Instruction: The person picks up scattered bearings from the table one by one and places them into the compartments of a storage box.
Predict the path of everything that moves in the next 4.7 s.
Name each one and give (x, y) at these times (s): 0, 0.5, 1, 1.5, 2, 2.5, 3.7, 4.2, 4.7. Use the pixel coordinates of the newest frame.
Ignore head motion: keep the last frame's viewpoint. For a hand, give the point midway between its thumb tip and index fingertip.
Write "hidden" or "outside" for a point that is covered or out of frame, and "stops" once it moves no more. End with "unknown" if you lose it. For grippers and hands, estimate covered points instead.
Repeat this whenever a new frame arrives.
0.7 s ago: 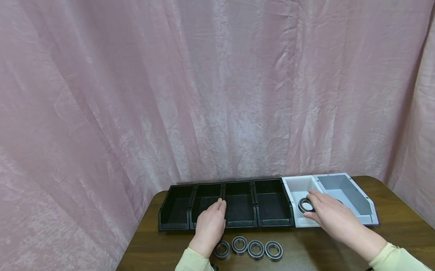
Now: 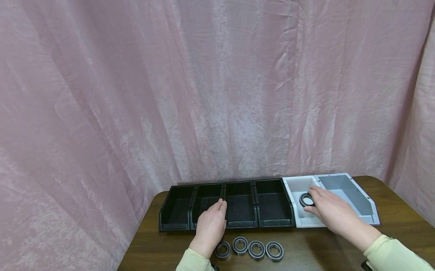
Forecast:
right hand: (304, 200) (304, 198) (304, 199) (302, 200) (301, 201) (300, 204) (300, 208) (301, 209) (301, 211)

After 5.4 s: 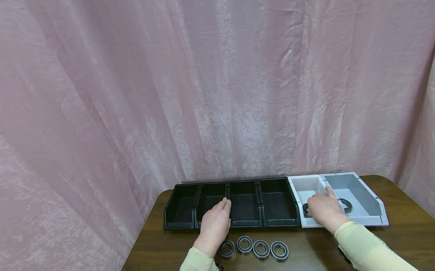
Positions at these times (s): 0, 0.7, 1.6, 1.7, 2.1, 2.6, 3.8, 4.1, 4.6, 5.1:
right hand: (307, 213) (305, 207) (304, 205) (304, 207) (302, 209) (297, 217) (285, 240) (282, 242) (279, 250) (277, 252)

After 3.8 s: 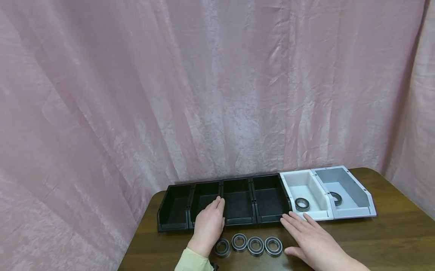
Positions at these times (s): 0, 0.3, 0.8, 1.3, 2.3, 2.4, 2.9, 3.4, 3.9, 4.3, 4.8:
right hand: (279, 235) (276, 237) (273, 246) (271, 248) (272, 250) (272, 250) (271, 249) stops

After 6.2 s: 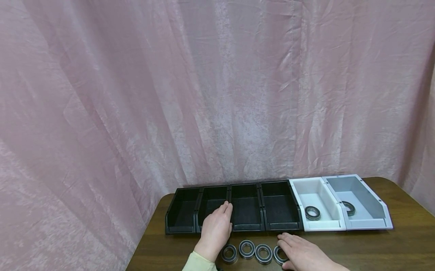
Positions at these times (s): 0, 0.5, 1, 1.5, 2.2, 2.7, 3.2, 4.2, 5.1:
metal ball bearing: (283, 254) (283, 255) (284, 255) (287, 254) (288, 250) (286, 244) (286, 239) (285, 228) (285, 217)
right hand: (276, 255) (277, 255) (278, 257) (281, 254) (282, 251) (281, 245) (281, 240) (280, 228) (281, 217)

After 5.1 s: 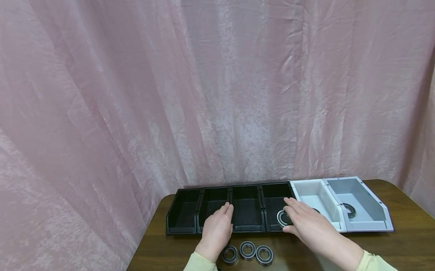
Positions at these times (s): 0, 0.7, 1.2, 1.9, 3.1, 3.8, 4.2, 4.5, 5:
metal ball bearing: (285, 218) (283, 211) (281, 207) (279, 204) (277, 206) (275, 208) stops
right hand: (281, 218) (279, 212) (278, 208) (276, 206) (273, 206) (272, 208) stops

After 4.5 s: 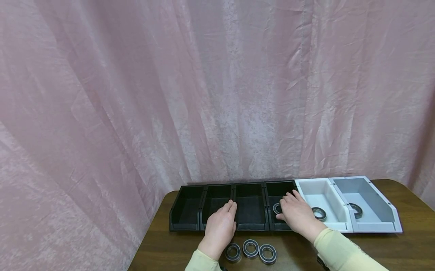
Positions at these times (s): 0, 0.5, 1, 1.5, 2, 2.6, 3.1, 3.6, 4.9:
right hand: (276, 209) (277, 210) (278, 211) (278, 215) (279, 216) (279, 218) (275, 209) (281, 208) (297, 216)

